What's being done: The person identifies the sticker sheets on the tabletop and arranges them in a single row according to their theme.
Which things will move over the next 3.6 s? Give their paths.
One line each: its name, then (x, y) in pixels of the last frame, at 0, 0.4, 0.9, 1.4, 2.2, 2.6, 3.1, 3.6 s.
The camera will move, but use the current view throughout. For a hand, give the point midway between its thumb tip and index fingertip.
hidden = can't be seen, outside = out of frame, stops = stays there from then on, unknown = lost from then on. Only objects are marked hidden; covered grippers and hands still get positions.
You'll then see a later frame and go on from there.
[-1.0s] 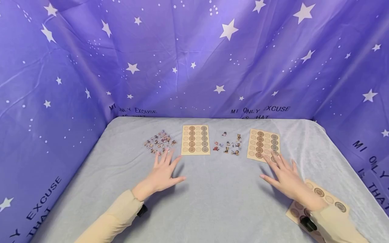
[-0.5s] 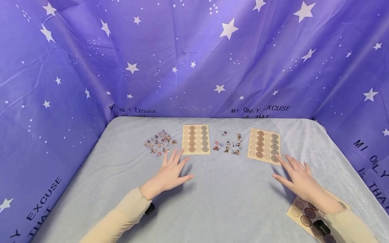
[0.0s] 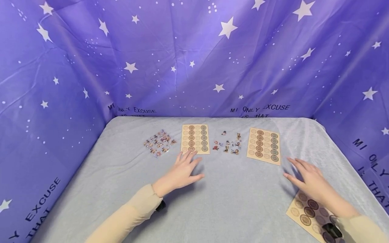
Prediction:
left hand: (205, 167) (217, 169) (233, 174) (246, 179) (271, 191) (281, 202) (287, 206) (294, 208)
right hand: (290, 165) (302, 168) (317, 172) (330, 179) (343, 186) (344, 191) (342, 194) (338, 196)

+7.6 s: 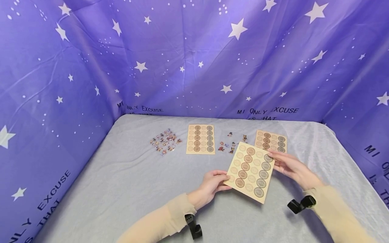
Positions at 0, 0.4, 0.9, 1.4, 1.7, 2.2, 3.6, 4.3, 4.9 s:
tan sheet of round stickers: (251, 171) (236, 168) (217, 167) (202, 166) (196, 167) (183, 168) (158, 170) (141, 173) (136, 176)
left hand: (234, 177) (219, 174) (200, 172) (186, 173) (179, 174) (167, 174) (139, 178) (121, 179) (116, 183)
right hand: (275, 156) (259, 151) (238, 151) (222, 149) (214, 149) (204, 150) (181, 154) (165, 157) (158, 161)

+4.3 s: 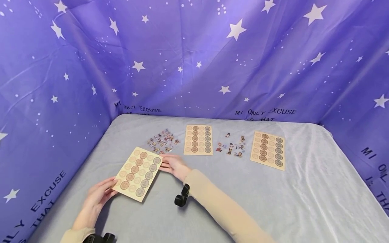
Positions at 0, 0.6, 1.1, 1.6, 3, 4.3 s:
tan sheet of round stickers: (138, 173) (133, 177) (132, 176) (130, 176) stops
left hand: (117, 180) (112, 184) (110, 184) (111, 184) (107, 181) (143, 162)
right hand: (162, 158) (156, 162) (153, 162) (153, 162) (153, 164) (186, 151)

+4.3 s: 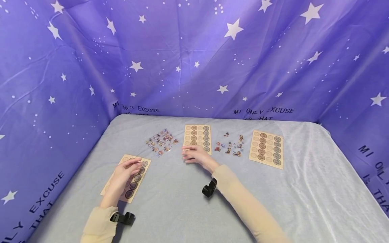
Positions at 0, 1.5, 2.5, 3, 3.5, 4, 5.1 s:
tan sheet of round stickers: (197, 139) (197, 139) (197, 140) (197, 142) (198, 142) (198, 144) (189, 156)
left hand: (142, 162) (181, 144) (187, 141) (186, 143) (186, 144) (185, 145) (176, 158)
right hand: (185, 151) (211, 140) (212, 139) (215, 140) (214, 141) (214, 143) (209, 156)

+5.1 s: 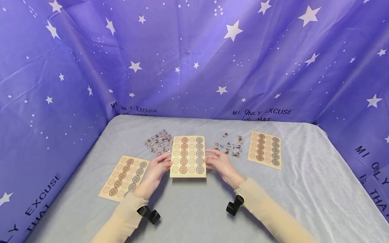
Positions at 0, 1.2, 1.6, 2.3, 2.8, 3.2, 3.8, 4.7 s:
tan sheet of round stickers: (188, 157) (173, 176) (168, 180) (162, 183) stops
left hand: (175, 158) (159, 178) (155, 181) (148, 185) (148, 185) (147, 184) (161, 172) (201, 165)
right hand: (208, 156) (193, 179) (188, 182) (181, 185) (181, 187) (181, 187) (194, 183) (237, 162)

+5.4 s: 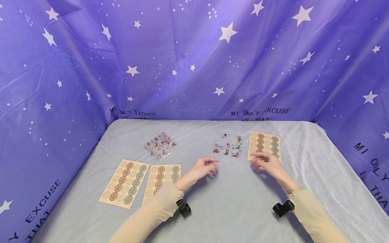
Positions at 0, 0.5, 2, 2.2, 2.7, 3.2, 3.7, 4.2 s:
left hand: (221, 165) (238, 163) (251, 155) (250, 155) (251, 156) (252, 154) (253, 155) (250, 159)
right hand: (258, 158) (271, 153) (283, 146) (283, 146) (282, 147) (284, 148) (287, 151) (283, 154)

